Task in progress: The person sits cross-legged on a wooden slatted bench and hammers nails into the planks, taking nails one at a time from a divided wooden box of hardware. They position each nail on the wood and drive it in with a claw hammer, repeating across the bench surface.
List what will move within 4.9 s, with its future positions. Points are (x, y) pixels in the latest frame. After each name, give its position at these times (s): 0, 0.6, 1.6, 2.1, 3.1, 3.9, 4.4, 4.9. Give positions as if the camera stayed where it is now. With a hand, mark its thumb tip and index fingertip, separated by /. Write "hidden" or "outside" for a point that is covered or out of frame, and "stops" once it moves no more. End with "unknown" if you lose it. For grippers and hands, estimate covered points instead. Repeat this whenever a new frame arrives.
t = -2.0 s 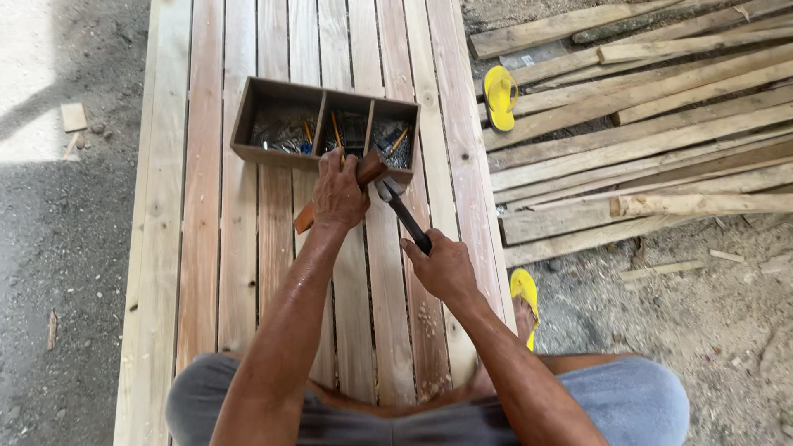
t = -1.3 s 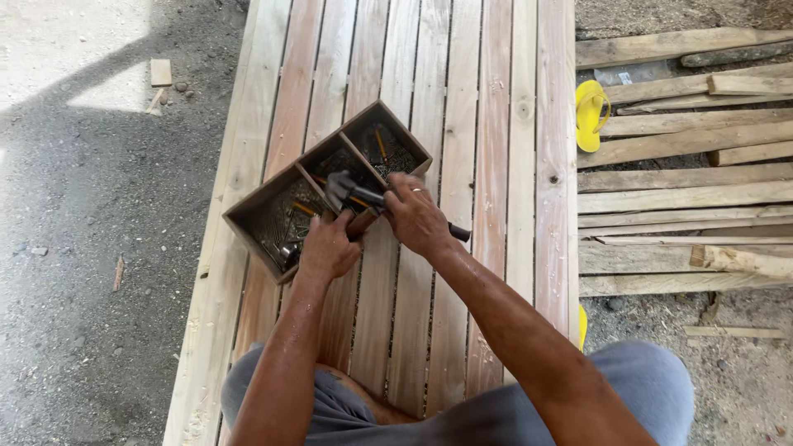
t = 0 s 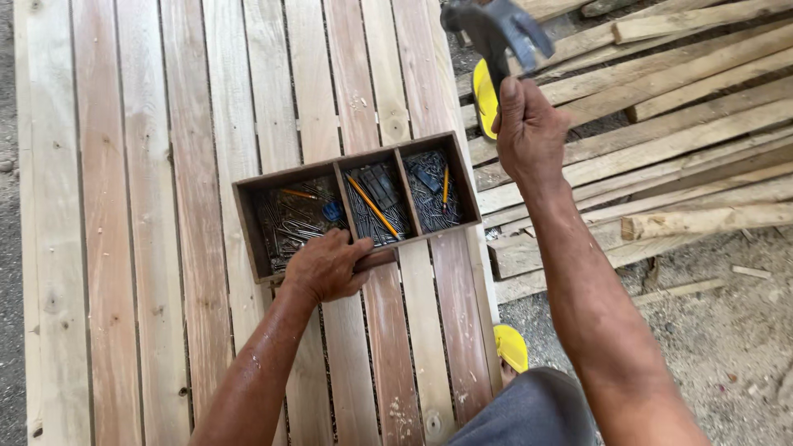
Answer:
divided wooden hardware box: (358, 204) (358, 205) (231, 265) (228, 268) (239, 280) (255, 309) (280, 348) outside
black-handled claw hammer: (501, 68) (465, 107) (290, 256) (283, 253) (290, 234) (269, 250) (272, 293) outside
reddish-brown block with orange end: (347, 269) (344, 269) (279, 321) (299, 324) (322, 295) (342, 278) (353, 287) (384, 414)
left hand: (365, 274)/(363, 250) (362, 274)/(362, 250) (290, 320)/(280, 290) (307, 317)/(290, 291) (314, 299)/(295, 274) (329, 277)/(299, 276) (343, 292)/(315, 298) (365, 423)/outside
right hand: (508, 93)/(501, 120) (461, 112)/(471, 128) (280, 270)/(297, 249) (270, 262)/(279, 245) (293, 240)/(275, 222) (284, 248)/(261, 245) (283, 289)/(261, 290) outside

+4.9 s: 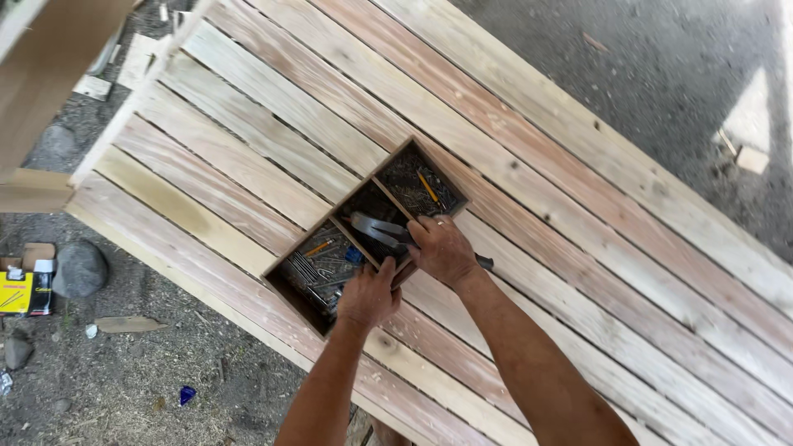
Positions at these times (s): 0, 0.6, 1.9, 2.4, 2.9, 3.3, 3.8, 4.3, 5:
divided wooden hardware box: (365, 235) (371, 241) (332, 228) (316, 182) (319, 189) stops
black-handled claw hammer: (413, 242) (421, 250) (390, 193) (459, 152) (479, 136) (507, 132) (499, 124) (496, 128) (525, 121)
reddish-brown block with orange end: (382, 292) (397, 296) (355, 289) (337, 248) (331, 197) (344, 204) stops
small metal nail: hidden hidden hidden hidden hidden hidden (352, 104) (348, 109) (443, 108)
left hand: (397, 288)/(386, 257) (409, 291)/(404, 271) (371, 252)/(355, 225) (351, 212)/(345, 180) (372, 145)/(341, 132) (347, 109)/(351, 113) (350, 104)/(347, 108) (347, 108)/(348, 108) (415, 100)/(421, 90)
right hand: (412, 249)/(413, 229) (426, 251)/(423, 229) (409, 197)/(407, 186) (442, 164)/(447, 162) (467, 149)/(468, 146) (495, 144)/(491, 133) (488, 132)/(485, 119) (488, 137)/(482, 124) (525, 131)/(523, 116)

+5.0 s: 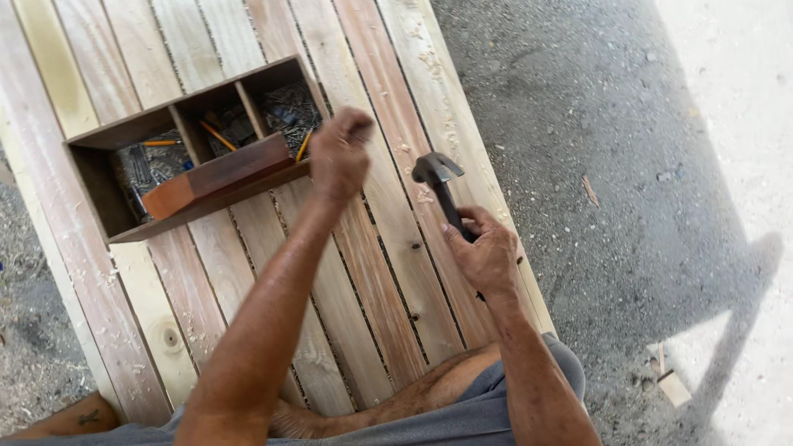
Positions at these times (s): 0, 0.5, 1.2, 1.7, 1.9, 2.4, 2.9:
black-handled claw hammer: (455, 218) (517, 234) (528, 224) (522, 229) (526, 234) (527, 235) (524, 241)
small metal nail: (393, 157) (452, 192) (463, 180) (459, 195) (460, 197) stops
left hand: (363, 131)/(373, 125) (459, 191)/(457, 189) (464, 180)/(465, 185) (462, 197)/(466, 191) (464, 197)/(467, 193) (468, 202)/(472, 197) (462, 205)/(467, 198)
right hand: (447, 227)/(459, 212) (506, 247)/(521, 241) (514, 233)/(528, 229) (512, 241)/(524, 238) (517, 245)/(529, 239) (521, 249)/(525, 241) (514, 252)/(521, 237)

